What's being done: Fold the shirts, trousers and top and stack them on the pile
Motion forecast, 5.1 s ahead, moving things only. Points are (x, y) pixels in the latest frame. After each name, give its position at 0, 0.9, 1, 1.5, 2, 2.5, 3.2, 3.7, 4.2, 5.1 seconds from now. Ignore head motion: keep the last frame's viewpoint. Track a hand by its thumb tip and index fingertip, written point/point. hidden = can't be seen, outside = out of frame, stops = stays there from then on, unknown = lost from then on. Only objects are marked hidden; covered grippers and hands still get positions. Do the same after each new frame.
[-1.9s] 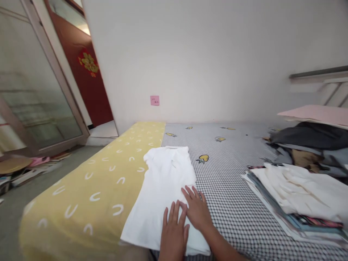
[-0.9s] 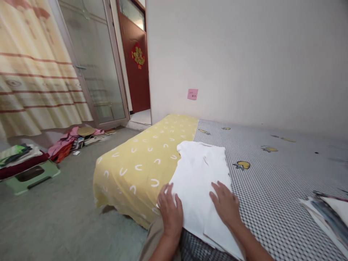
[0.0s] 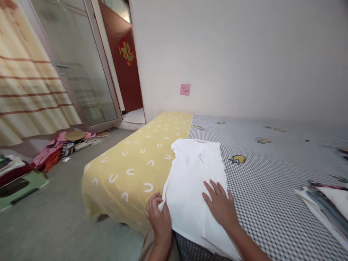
white collared shirt: (197, 185) (202, 185) (203, 186) (203, 178) (204, 172) (205, 171) (208, 189) (208, 189) (211, 188) (212, 189)
left hand: (162, 202)/(164, 202) (205, 238)/(210, 238) (202, 241)/(209, 245) (181, 173)/(182, 172) (192, 143)/(190, 143) (211, 173)/(213, 168) (169, 195)/(173, 185) (169, 206)/(184, 198) (178, 208)/(192, 199) (183, 208)/(194, 198)
right hand: (205, 194)/(205, 183) (212, 191)/(207, 182) (213, 189)/(209, 180) (200, 203)/(195, 189) (215, 192)/(213, 183) (213, 191)/(209, 186) (226, 189)/(218, 184) (244, 250)/(226, 214) (237, 234)/(221, 206) (228, 232)/(218, 210)

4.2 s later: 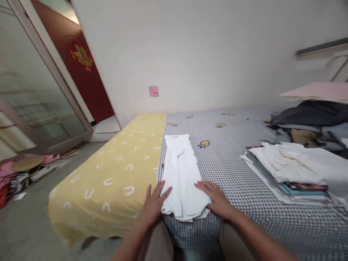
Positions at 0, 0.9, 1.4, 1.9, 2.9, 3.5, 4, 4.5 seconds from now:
white collared shirt: (182, 174) (183, 174) (188, 186) (202, 207) (198, 208) (193, 222) (191, 207) (190, 204)
left hand: (160, 201)/(171, 188) (165, 199)/(173, 187) (173, 225)/(178, 220) (185, 244)/(186, 231) (175, 238)/(180, 245) outside (168, 211)/(172, 206) (172, 210)/(163, 204)
right hand: (208, 203)/(195, 186) (201, 204)/(192, 190) (215, 228)/(208, 224) unknown

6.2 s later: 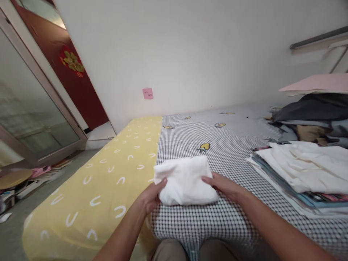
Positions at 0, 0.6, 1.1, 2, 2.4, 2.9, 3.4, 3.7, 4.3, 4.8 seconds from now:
left hand: (169, 181)/(171, 181) (171, 175)/(170, 175) (163, 170)/(170, 176) (172, 173)/(175, 165) (173, 173)/(170, 166) (172, 172)/(168, 164) (172, 172)/(168, 164) (172, 172)/(168, 164) (172, 173)/(169, 165) (171, 178)/(168, 169)
right hand: (202, 181)/(195, 177) (196, 175)/(195, 169) (173, 170)/(173, 165) (175, 173)/(174, 165) (175, 171)/(173, 166) (212, 172)/(208, 174) (201, 191)/(196, 181) (199, 185)/(198, 182) (181, 163)/(180, 154) (180, 173)/(180, 165)

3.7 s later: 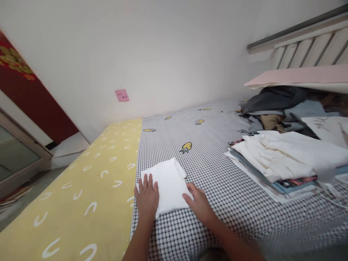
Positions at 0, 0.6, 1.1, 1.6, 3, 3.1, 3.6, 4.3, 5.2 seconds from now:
white collared shirt: (167, 186) (167, 186) (167, 186) (167, 186) (160, 169) (160, 169) (179, 192) (186, 212) (192, 220)
left hand: (154, 184)/(150, 175) (155, 185)/(151, 176) (154, 191)/(150, 181) (143, 222)/(136, 210) (144, 234)/(139, 218) (144, 234)/(139, 218) (143, 234)/(136, 218) (142, 220)/(142, 208) (164, 213)/(164, 210)
right hand: (184, 194)/(183, 190) (161, 173)/(160, 163) (164, 182)/(163, 173) (197, 186)/(199, 172) unknown

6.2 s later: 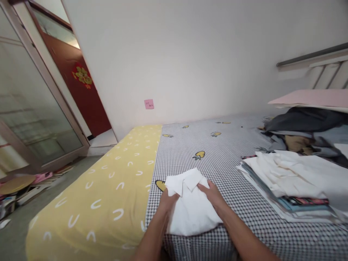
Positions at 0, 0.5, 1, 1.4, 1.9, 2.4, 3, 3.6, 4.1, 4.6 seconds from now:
white collared shirt: (190, 203) (199, 193) stops
left hand: (180, 193)/(176, 187) (165, 177)/(162, 170) (192, 190)/(194, 179) (195, 188)/(193, 177) stops
right hand: (198, 183)/(199, 182) (225, 173)/(228, 167) (197, 185)/(194, 178) (226, 179)/(221, 176) (221, 187)/(216, 180) (219, 185)/(213, 183) (219, 185)/(214, 179) (218, 182)/(213, 181) (214, 190)/(207, 186) (228, 172)/(225, 168)

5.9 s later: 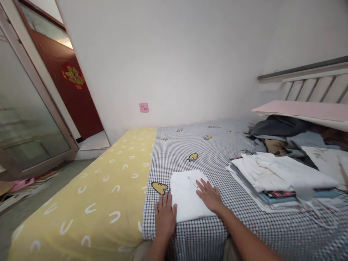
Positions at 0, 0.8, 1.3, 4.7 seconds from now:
white collared shirt: (190, 194) (190, 194) (190, 194) (223, 189)
left hand: (172, 205)/(170, 194) (175, 225)/(169, 208) (175, 220)/(183, 211) (218, 180)/(211, 176)
right hand: (198, 191)/(197, 181) (224, 216)/(222, 205) (217, 234)/(210, 227) (251, 177)/(242, 174)

